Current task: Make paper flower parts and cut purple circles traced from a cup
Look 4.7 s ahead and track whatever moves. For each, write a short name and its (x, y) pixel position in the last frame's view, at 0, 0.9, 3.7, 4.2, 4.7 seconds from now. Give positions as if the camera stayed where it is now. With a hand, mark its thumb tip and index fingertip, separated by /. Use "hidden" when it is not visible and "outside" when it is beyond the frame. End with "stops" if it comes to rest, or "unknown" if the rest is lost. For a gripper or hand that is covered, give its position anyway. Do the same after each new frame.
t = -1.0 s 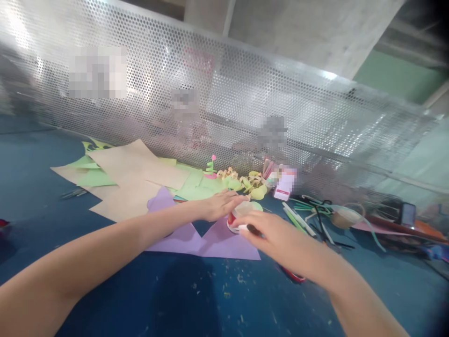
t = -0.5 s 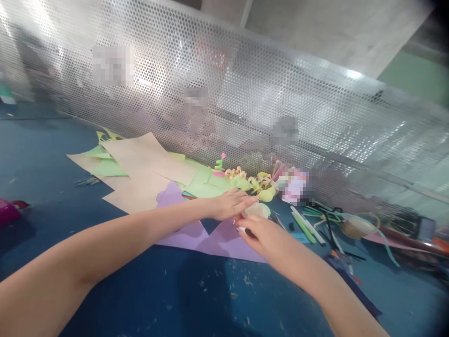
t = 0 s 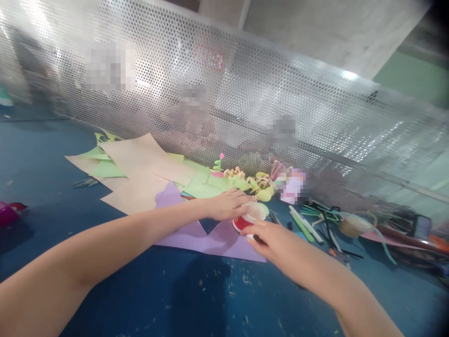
white marker pen: (251, 237) (252, 190) hidden hidden hidden
right hand: (249, 238)/(240, 242) (247, 180)/(246, 188) (229, 191)/(227, 192) unknown

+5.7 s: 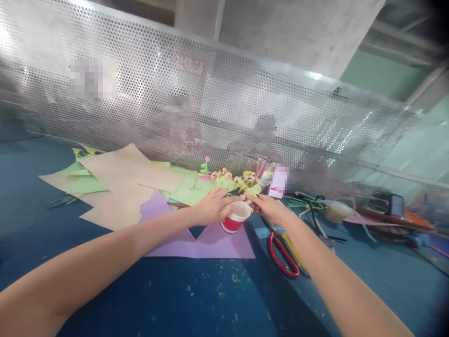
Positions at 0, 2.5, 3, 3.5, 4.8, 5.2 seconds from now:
red and white paper cup: (235, 217) (252, 201) (264, 205) stops
white marker pen: (250, 201) (275, 220) (275, 220) (275, 220) hidden hidden
purple paper sheet: (196, 243) (196, 243) (196, 240) (198, 231) (188, 183) (188, 206)
scissors with red and yellow handles: (279, 244) (283, 243) (299, 217) (268, 198) (245, 211) (248, 216)
left hand: (234, 208)/(242, 199) (248, 201)/(243, 191) (226, 245)/(215, 228) (220, 222)/(220, 212) (195, 165)/(200, 152) (216, 199)/(195, 221)
right hand: (246, 196)/(249, 203) (288, 262)/(296, 252) (288, 219)/(306, 224) (258, 193)/(258, 202) (236, 203)/(242, 226) (238, 199)/(236, 221)

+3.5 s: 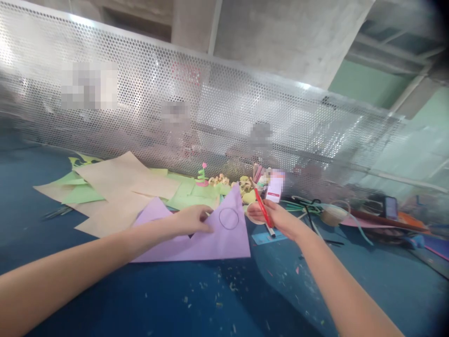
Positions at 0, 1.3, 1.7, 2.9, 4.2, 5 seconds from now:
purple paper sheet: (195, 240) (182, 190) (180, 214) (180, 174) (192, 187) (195, 186)
scissors with red and yellow handles: (262, 204) (238, 218) (241, 224) (240, 215) (243, 213) (245, 211)
left hand: (215, 230)/(216, 220) (190, 174)/(196, 162) (210, 208)/(190, 230) (208, 194)/(214, 193) (209, 166)/(212, 159) (209, 162)/(212, 166)
right hand: (252, 200)/(253, 209) (230, 211)/(237, 233) (232, 207)/(230, 229) (237, 203)/(233, 226) (237, 200)/(237, 224) (246, 201)/(234, 223)

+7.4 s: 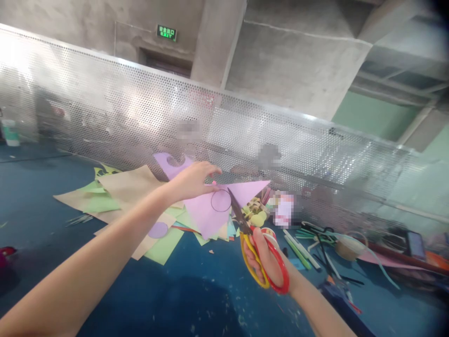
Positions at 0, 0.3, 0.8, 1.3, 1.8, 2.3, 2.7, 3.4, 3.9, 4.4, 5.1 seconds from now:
purple paper sheet: (202, 201) (218, 211) (235, 179) (235, 180) (235, 181) (235, 181) (234, 180) (232, 178) (229, 177) (224, 179) (244, 175)
scissors with red and yellow handles: (255, 243) (260, 239) (280, 232) (276, 232) (272, 232) (272, 232) (272, 234) (272, 235) (270, 235) stops
left hand: (221, 188)/(221, 177) (224, 235)/(214, 243) (242, 196)/(249, 205) (242, 192)/(243, 188) (241, 193)/(244, 189) (239, 192)/(243, 188) (236, 191)/(240, 186) (233, 190)/(238, 185) (229, 189)/(234, 184) (221, 182)/(225, 182) (257, 199)/(255, 185)
right hand: (247, 229)/(251, 257) (254, 221)/(256, 252) (291, 216)/(269, 241) unknown

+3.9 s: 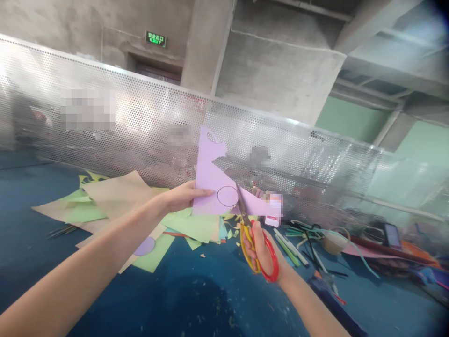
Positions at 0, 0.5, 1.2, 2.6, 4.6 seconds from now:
purple paper sheet: (214, 182) (210, 183) (227, 179) (235, 175) (259, 177)
left hand: (214, 193)/(220, 188) (206, 186)/(211, 186) (238, 201)/(238, 188) (232, 204)/(236, 194) (225, 195)/(225, 188)
right hand: (249, 221)/(250, 248) (241, 226)/(247, 252) (255, 219)/(244, 248) (255, 223)/(242, 246) unknown

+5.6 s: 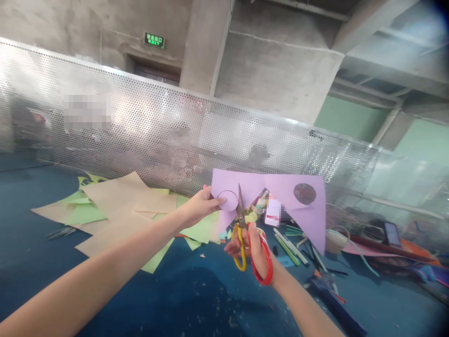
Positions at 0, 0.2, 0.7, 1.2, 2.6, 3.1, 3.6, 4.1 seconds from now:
purple paper sheet: (270, 187) (270, 187) (268, 187) (269, 190) (274, 219) (282, 224) stops

